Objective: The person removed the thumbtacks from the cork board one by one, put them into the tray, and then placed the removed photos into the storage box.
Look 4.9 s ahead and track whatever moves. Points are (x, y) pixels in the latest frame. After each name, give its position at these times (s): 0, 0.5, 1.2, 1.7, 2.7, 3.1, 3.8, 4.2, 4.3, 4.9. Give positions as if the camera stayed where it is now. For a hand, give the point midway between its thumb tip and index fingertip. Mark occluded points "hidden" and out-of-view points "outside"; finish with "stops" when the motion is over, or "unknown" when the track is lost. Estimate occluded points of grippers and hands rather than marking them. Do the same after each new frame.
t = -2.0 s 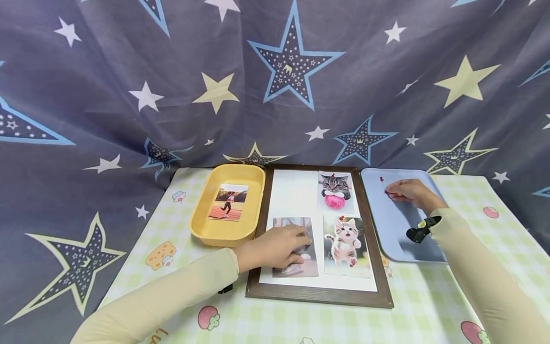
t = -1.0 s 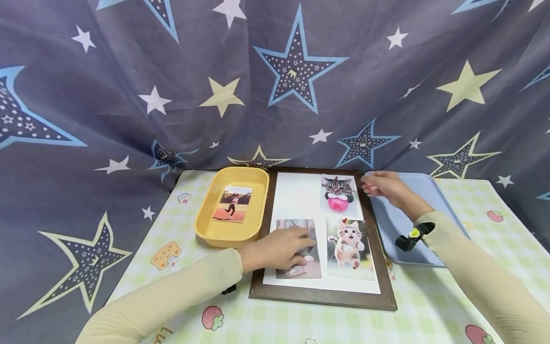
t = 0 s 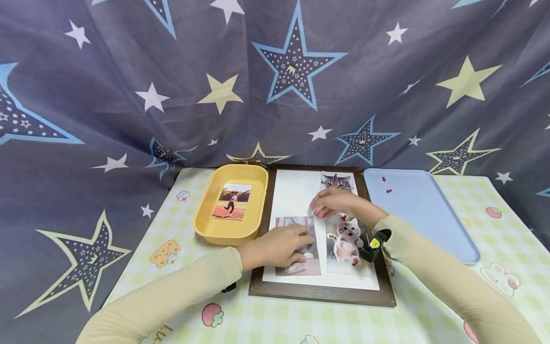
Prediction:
left hand: (303, 249) (303, 250) (303, 249) (301, 248) (301, 250) (303, 249) (296, 224) (259, 186) (248, 182) (206, 186)
right hand: (305, 206) (300, 209) (299, 209) (300, 211) (299, 218) (301, 222) (304, 226) (304, 226) (304, 225) (303, 215)

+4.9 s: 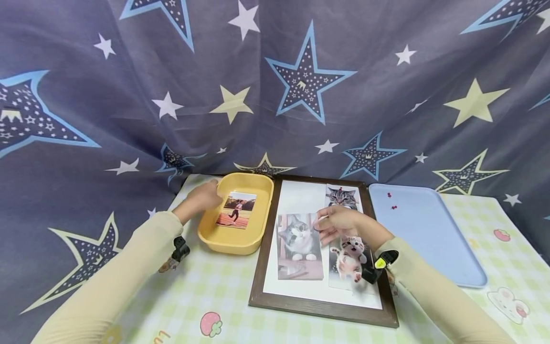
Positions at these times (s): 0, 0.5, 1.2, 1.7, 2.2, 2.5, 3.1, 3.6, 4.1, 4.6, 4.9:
gray and white cat photo: (299, 246) (299, 234) (291, 216) (281, 204) (271, 199) (266, 199) (254, 204) (245, 209) (239, 212) (235, 211) (233, 211)
right hand: (307, 226) (308, 215) (305, 200) (297, 191) (287, 184) (280, 184) (267, 187) (256, 192) (248, 195) (245, 195) (242, 196)

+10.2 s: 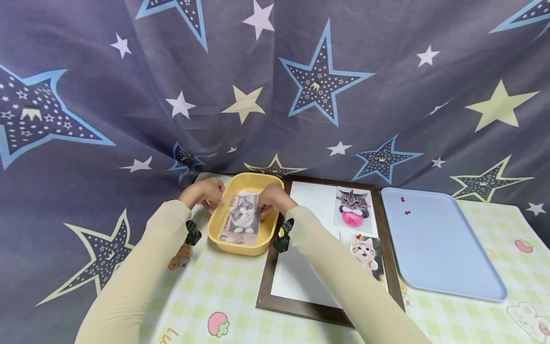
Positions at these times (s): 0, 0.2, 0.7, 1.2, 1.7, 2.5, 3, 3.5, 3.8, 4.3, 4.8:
left hand: (217, 199) (216, 199) (217, 199) (218, 199) (218, 199) (218, 199) (223, 189) (244, 175) (277, 176) (334, 197) (348, 212)
right hand: (256, 205) (255, 205) (255, 205) (256, 202) (256, 200) (251, 201) (249, 196) (262, 184) (291, 171) (332, 166) (346, 173)

